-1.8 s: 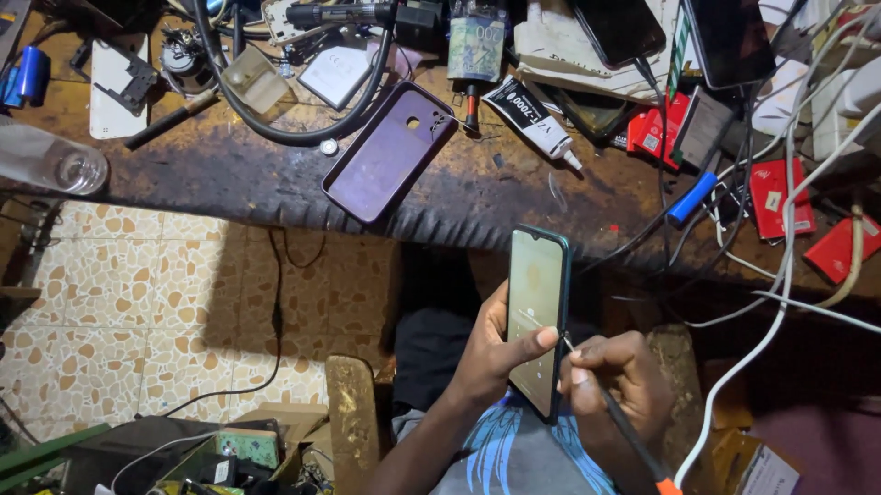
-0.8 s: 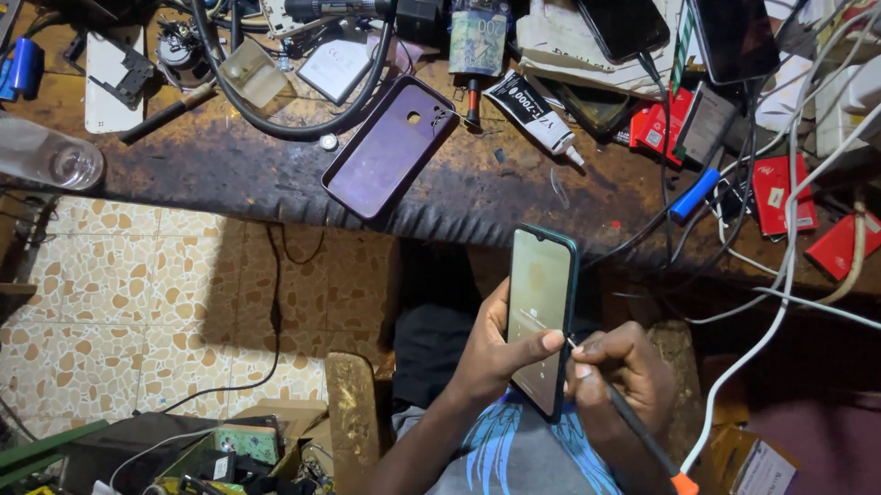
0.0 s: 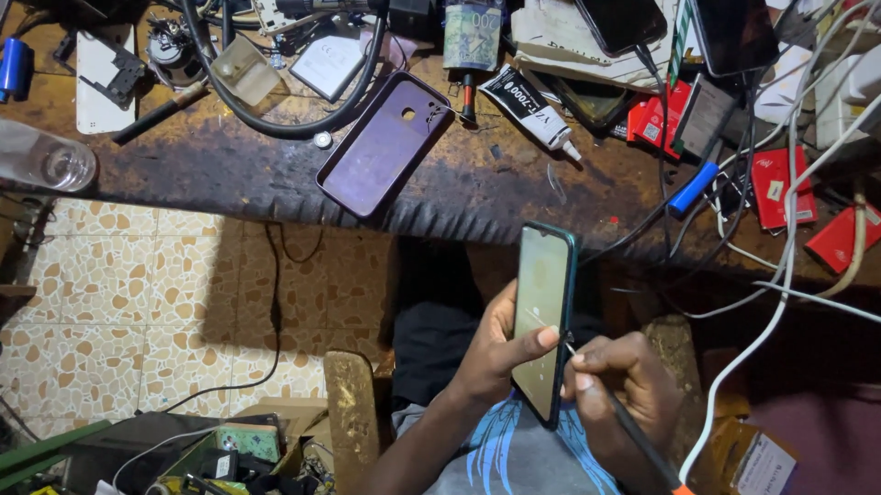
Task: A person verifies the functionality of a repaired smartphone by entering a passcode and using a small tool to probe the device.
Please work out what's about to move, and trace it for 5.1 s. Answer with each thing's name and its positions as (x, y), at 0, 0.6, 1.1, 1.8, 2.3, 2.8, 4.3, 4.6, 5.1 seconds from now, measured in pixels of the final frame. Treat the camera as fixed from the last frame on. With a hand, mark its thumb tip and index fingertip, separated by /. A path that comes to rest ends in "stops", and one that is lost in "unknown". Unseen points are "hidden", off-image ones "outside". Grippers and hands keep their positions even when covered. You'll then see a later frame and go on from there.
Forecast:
teal smartphone: (544, 320) (557, 340) (563, 341) (566, 343) (549, 332) (542, 330) (554, 334) stops
black screwdriver with orange cap: (630, 425) (633, 397) (647, 392) (648, 389) (634, 421) (615, 428) (634, 427) (647, 428) (634, 435)
left hand: (555, 331)/(558, 292) (560, 340)/(573, 313) (574, 347)/(582, 313) (578, 349)/(580, 311) (570, 342)/(559, 295) (568, 347)/(550, 303) (576, 346)/(566, 302) stops
right hand: (580, 371)/(584, 369) (591, 356)/(606, 345) (600, 344)/(619, 340) (615, 350)/(625, 336) (605, 388)/(607, 382) (589, 379)/(588, 375) (601, 387)/(596, 386) (603, 380)/(597, 386) (600, 390)/(593, 389)

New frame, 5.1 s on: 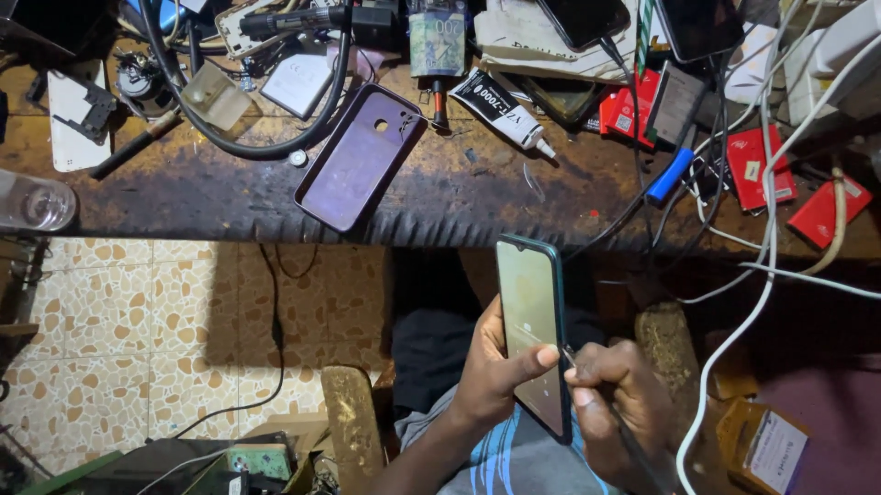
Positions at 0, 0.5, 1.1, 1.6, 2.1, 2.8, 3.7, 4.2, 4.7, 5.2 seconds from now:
teal smartphone: (534, 336) (530, 336) (531, 338) (530, 339) (528, 334) (543, 331) (545, 329) (551, 320) (553, 326) (557, 326)
black screwdriver with orange cap: (619, 429) (613, 429) (617, 431) (612, 431) (640, 439) (648, 369) (647, 378) (647, 366) (658, 368) (656, 372)
left hand: (553, 348)/(544, 298) (550, 352)/(541, 295) (553, 352)/(540, 297) (551, 354)/(541, 300) (544, 346)/(538, 296) (562, 338)/(556, 299) (572, 343)/(557, 291) (580, 335)/(562, 284) (580, 334)/(565, 299) (588, 336)/(568, 296)
right hand: (583, 386)/(577, 386) (577, 389)/(574, 387) (580, 390)/(573, 389) (578, 394)/(570, 388) (607, 399)/(600, 395) (583, 342)/(585, 344) (586, 342)/(594, 354) (592, 332)/(591, 338) (597, 328)/(593, 346) (599, 331)/(592, 342)

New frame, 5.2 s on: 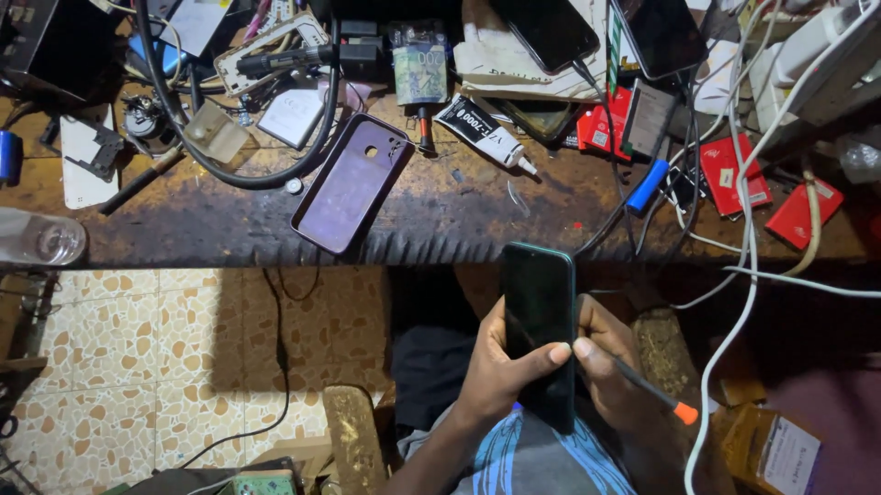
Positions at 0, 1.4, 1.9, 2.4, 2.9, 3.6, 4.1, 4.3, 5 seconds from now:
black screwdriver with orange cap: (633, 377) (630, 382) (639, 388) (639, 390) (637, 391) (639, 393) (645, 392) (634, 395) (623, 406)
left hand: (567, 345)/(550, 308) (564, 351)/(552, 318) (563, 358)/(554, 327) (562, 360)/(552, 322) (562, 360)/(556, 323) (564, 364)/(555, 323) (564, 359)/(556, 326) (562, 356)/(553, 322) (559, 358)/(548, 312)
right hand: (577, 340)/(574, 351) (575, 347)/(577, 356) (576, 358)/(578, 367) (573, 357)/(576, 365) (575, 357)/(582, 369) (574, 364)/(576, 370) (583, 358)/(584, 368) (578, 354)/(584, 365) (578, 356)/(582, 372)

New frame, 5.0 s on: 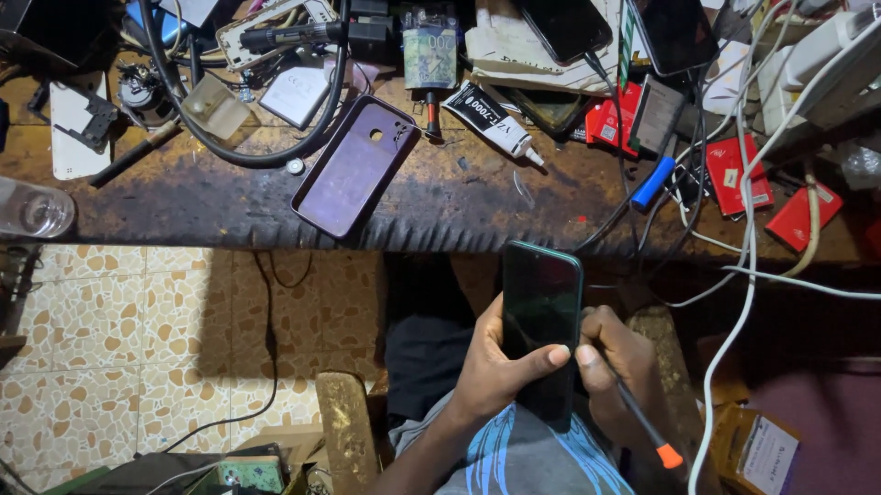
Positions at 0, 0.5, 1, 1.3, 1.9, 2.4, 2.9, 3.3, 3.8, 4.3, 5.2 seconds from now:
teal smartphone: (541, 336) (530, 330) (521, 327) (522, 328) (528, 327) (527, 327) (531, 325) (530, 323) (528, 324) (536, 341) (539, 349)
black screwdriver with orange cap: (628, 397) (622, 388) (604, 382) (603, 386) (604, 389) (613, 378) (618, 377) (614, 375) (611, 376) (630, 388) (632, 396)
left hand: (566, 348)/(555, 302) (556, 338)/(538, 299) (558, 335)/(528, 299) (559, 337)/(527, 298) (563, 337)/(533, 300) (561, 339)/(533, 299) (563, 339)/(541, 298) (563, 337)/(535, 295) (562, 337)/(534, 296) (554, 349)/(544, 318) (554, 360)/(555, 325)
right hand: (585, 346)/(587, 364) (587, 351)/(583, 347) (575, 341)/(577, 332) (575, 343)/(577, 337) (577, 344)/(583, 337) (581, 337)/(579, 339) (583, 338)/(581, 339) (580, 334)/(578, 334) (581, 335)/(577, 332) (578, 343)/(577, 351) (580, 351)/(576, 367)

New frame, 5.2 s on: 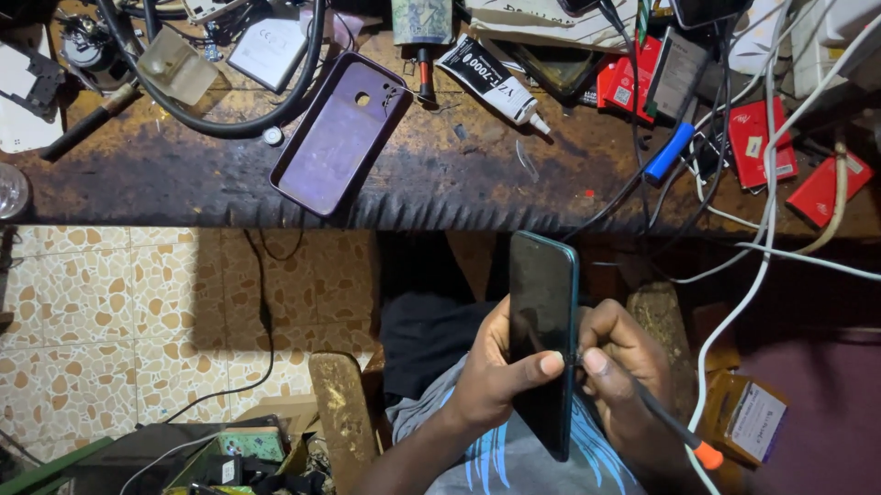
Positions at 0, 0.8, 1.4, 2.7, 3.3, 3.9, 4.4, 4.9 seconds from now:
right hand: (590, 350)/(583, 364) (599, 364)/(585, 369) (599, 350)/(582, 373) (593, 370)/(591, 354) (588, 372)/(591, 352) (598, 364)/(588, 356) (588, 374)/(592, 359) (595, 368)/(592, 361)

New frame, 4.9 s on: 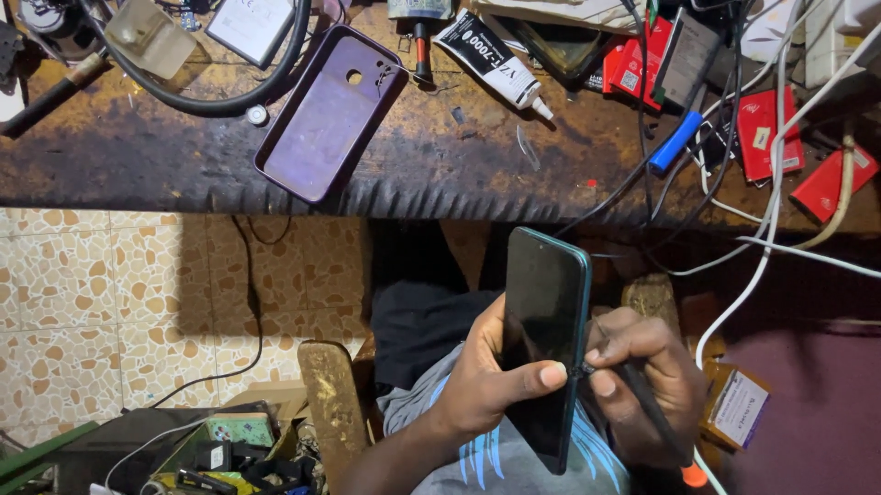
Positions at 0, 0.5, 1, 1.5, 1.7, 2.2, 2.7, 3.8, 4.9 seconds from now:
teal smartphone: (546, 348) (545, 343) (546, 345) (542, 343) (542, 343) (546, 346) (547, 346) (528, 325) (529, 333)
left hand: (561, 369)/(560, 312) (566, 370)/(555, 310) (568, 371)/(558, 306) (567, 373)/(553, 305) (567, 373)/(553, 304) (572, 375)/(561, 306) (570, 374)/(562, 302) (559, 351)/(536, 295) (558, 360)/(536, 303)
right hand: (600, 373)/(596, 364) (612, 373)/(593, 373) (604, 376)/(592, 379) (604, 380)/(591, 367) (591, 384)/(595, 359) (589, 390)/(602, 371) (590, 388)/(599, 370) (584, 356)/(579, 355) (587, 368)/(577, 363)

